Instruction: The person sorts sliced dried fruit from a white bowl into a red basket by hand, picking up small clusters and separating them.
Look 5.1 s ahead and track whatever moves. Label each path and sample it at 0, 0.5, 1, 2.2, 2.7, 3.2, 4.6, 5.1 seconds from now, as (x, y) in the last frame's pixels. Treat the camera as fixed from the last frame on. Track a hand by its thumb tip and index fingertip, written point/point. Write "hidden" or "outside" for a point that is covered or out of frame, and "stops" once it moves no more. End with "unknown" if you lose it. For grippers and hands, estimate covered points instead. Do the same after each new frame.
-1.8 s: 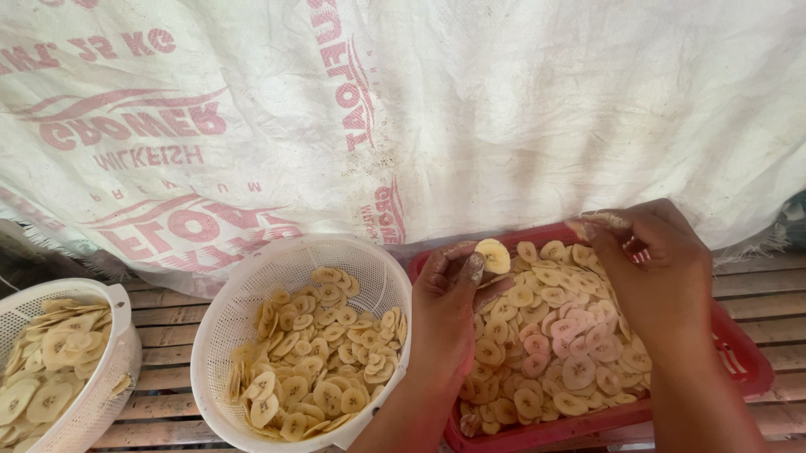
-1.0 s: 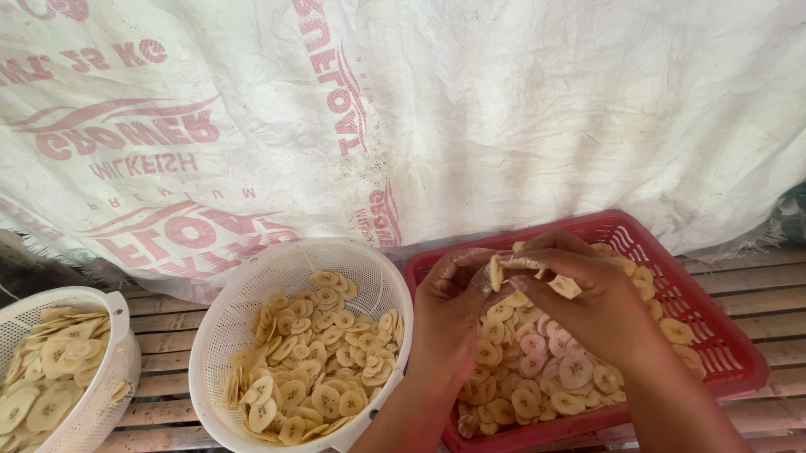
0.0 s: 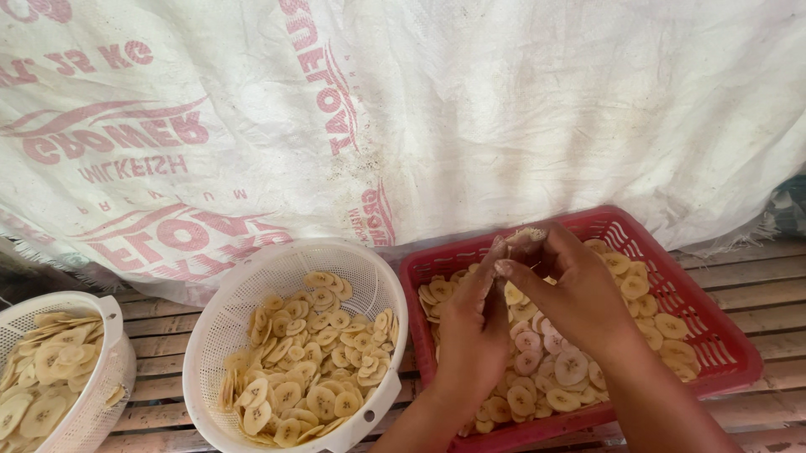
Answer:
white plastic colander: (296, 346) (296, 346) (296, 346) (296, 345) (301, 344) (302, 354) (243, 348) (243, 348)
cluster of banana slices: (504, 255) (501, 262) (505, 273) hidden hidden hidden hidden hidden
cluster of banana slices: hidden hidden hidden hidden hidden hidden (346, 319) (449, 262)
left hand: (501, 286)/(505, 240) (478, 268)/(489, 249) (492, 277)/(501, 247) (275, 353)/(316, 331) (282, 356)/(302, 329) (270, 365)/(299, 349) (365, 327)/(355, 303) (474, 278)/(457, 237)
right hand: (506, 267)/(512, 254) (529, 266)/(528, 255) (525, 272)/(519, 255) (556, 242)/(555, 227) (554, 250)/(549, 228) (547, 249)/(544, 232) (524, 260)/(520, 240) (470, 297)/(468, 259)

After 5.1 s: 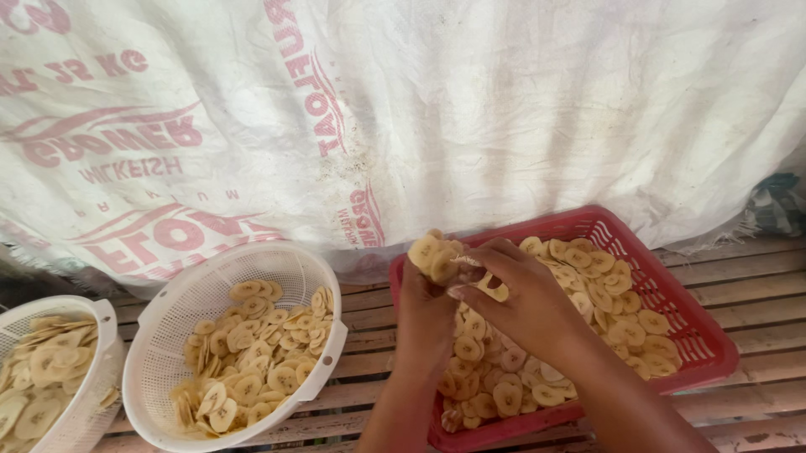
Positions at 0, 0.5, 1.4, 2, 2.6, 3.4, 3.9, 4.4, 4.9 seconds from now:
cluster of banana slices: (436, 257) (460, 252) (451, 246) (451, 252) (459, 269) (470, 271) (486, 293) (491, 285) (458, 258)
left hand: (461, 273)/(445, 232) (476, 282)/(468, 231) (443, 260)/(461, 233) (455, 259)/(461, 237) (455, 265)/(467, 254) (473, 271)/(488, 261) (486, 297)/(502, 281) (478, 282)/(499, 280) (475, 276)/(463, 238)
right hand: (455, 292)/(455, 254) (484, 264)/(478, 250) (474, 281)/(463, 252) (527, 227)/(521, 212) (499, 265)/(488, 243) (532, 230)/(530, 216) (492, 279)/(492, 256) (507, 268)/(500, 255) (500, 260)/(497, 254)

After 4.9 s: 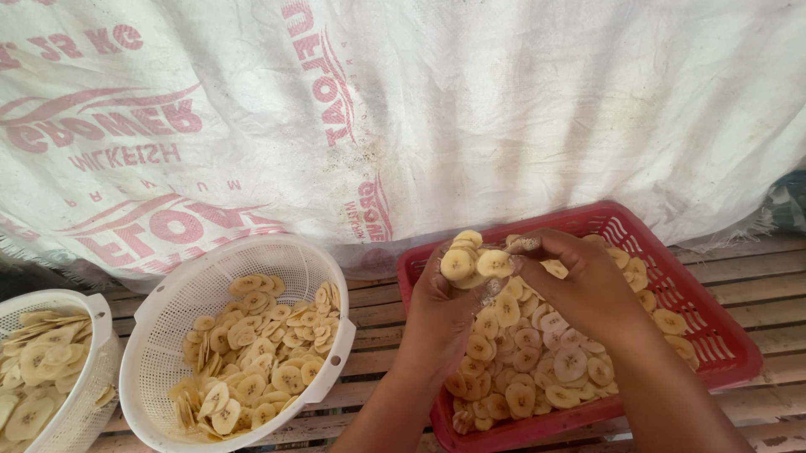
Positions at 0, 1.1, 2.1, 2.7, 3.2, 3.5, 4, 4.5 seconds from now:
cluster of banana slices: (472, 260) (461, 251) (476, 265) (484, 272) (504, 278) (489, 266) (496, 262) (497, 261)
left hand: (493, 279)/(478, 240) (485, 273)/(469, 234) (473, 263)/(485, 250) (474, 263)/(493, 250) (493, 282)/(500, 237) (474, 288)/(479, 237) (495, 281)/(504, 246) (488, 279)/(500, 248)
right hand: (516, 263)/(511, 256) (548, 234)/(541, 224) (536, 239)/(533, 232) (559, 227)/(547, 223) (522, 256)/(518, 249) (540, 241)/(538, 231) (500, 273)/(503, 243) (505, 274)/(511, 249)

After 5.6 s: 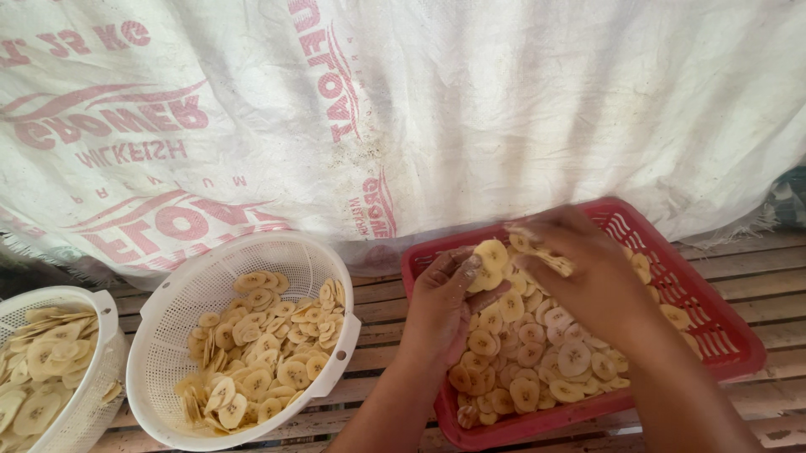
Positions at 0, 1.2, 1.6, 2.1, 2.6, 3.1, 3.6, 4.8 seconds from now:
cluster of banana slices: (487, 264) (481, 265) (485, 265) (486, 264) (490, 267) (471, 253) (484, 266) (490, 250)
left hand: (468, 260)/(481, 252) (455, 262)/(473, 246) (467, 268)/(482, 239) (478, 270)/(482, 246) (489, 282)/(475, 235) (463, 265)/(453, 229) (487, 279)/(473, 231) (468, 266)/(454, 220)
right hand: (519, 262)/(516, 228) (542, 247)/(533, 238) (505, 272)/(495, 253) (557, 227)/(549, 211) (497, 268)/(502, 233) (574, 225)/(581, 211) (488, 271)/(496, 245) (507, 258)/(498, 245)

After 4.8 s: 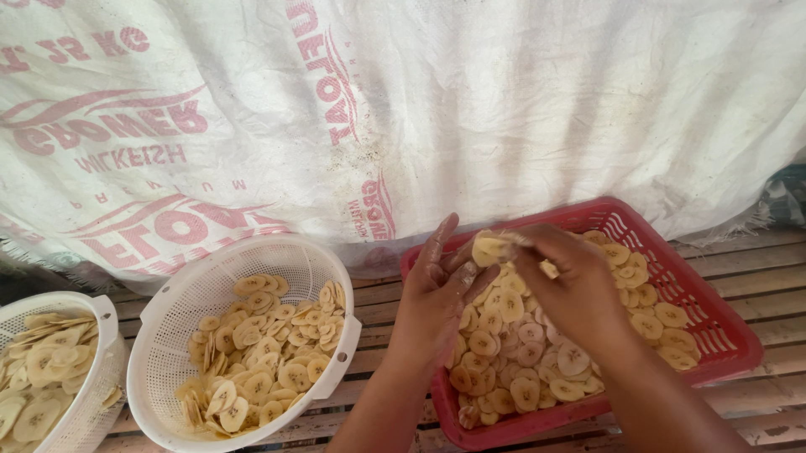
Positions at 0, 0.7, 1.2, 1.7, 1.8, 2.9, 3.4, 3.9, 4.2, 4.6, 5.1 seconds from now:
cluster of banana slices: hidden hidden hidden (271, 267) (392, 276) (494, 245) (502, 243) (520, 264) (506, 254) (519, 262) (508, 253)
left hand: (469, 265)/(454, 219) (463, 267)/(446, 225) (227, 325)/(217, 320) (261, 275)/(270, 250) (367, 272)/(379, 258) (476, 241)/(492, 227) (484, 242)/(501, 222) (508, 262)/(532, 247) (496, 255)/(513, 244) (511, 257)/(524, 260) (507, 259)/(511, 225)
right hand: (507, 257)/(499, 244) (509, 255)/(503, 244) (519, 255)/(509, 241) (510, 268)/(499, 251) (492, 282)/(479, 255) (502, 264)/(496, 237) (547, 217)/(536, 223) (523, 251)/(513, 238) (553, 224)/(557, 190) (535, 254)/(523, 230) (514, 259)/(517, 240)

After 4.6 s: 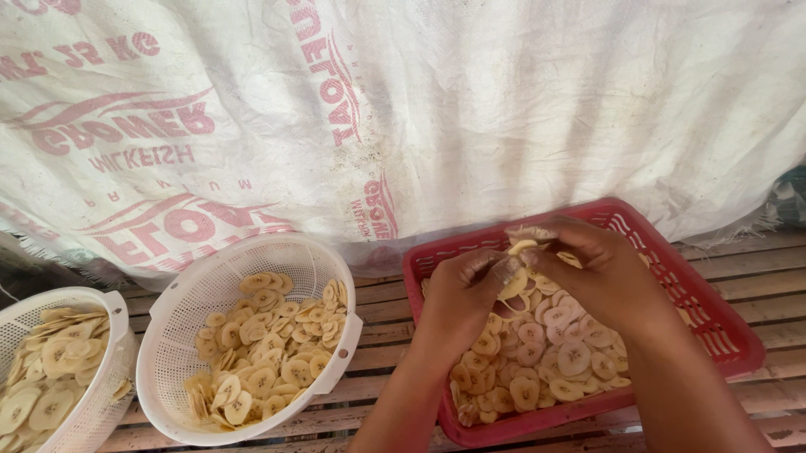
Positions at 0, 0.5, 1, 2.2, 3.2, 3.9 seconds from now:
cluster of banana slices: (516, 266) (504, 256) (515, 245) (518, 243) hidden hidden
left hand: (507, 260)/(521, 263) (503, 262)/(508, 229) (507, 261)/(512, 225) (502, 254)/(513, 229) (356, 282)/(366, 263) (211, 398)/(227, 369)
right hand: (532, 258)/(520, 234) (511, 262)/(514, 243) (533, 246)/(528, 233) (531, 246)/(524, 231) (552, 242)/(547, 240) (560, 246)/(554, 235)

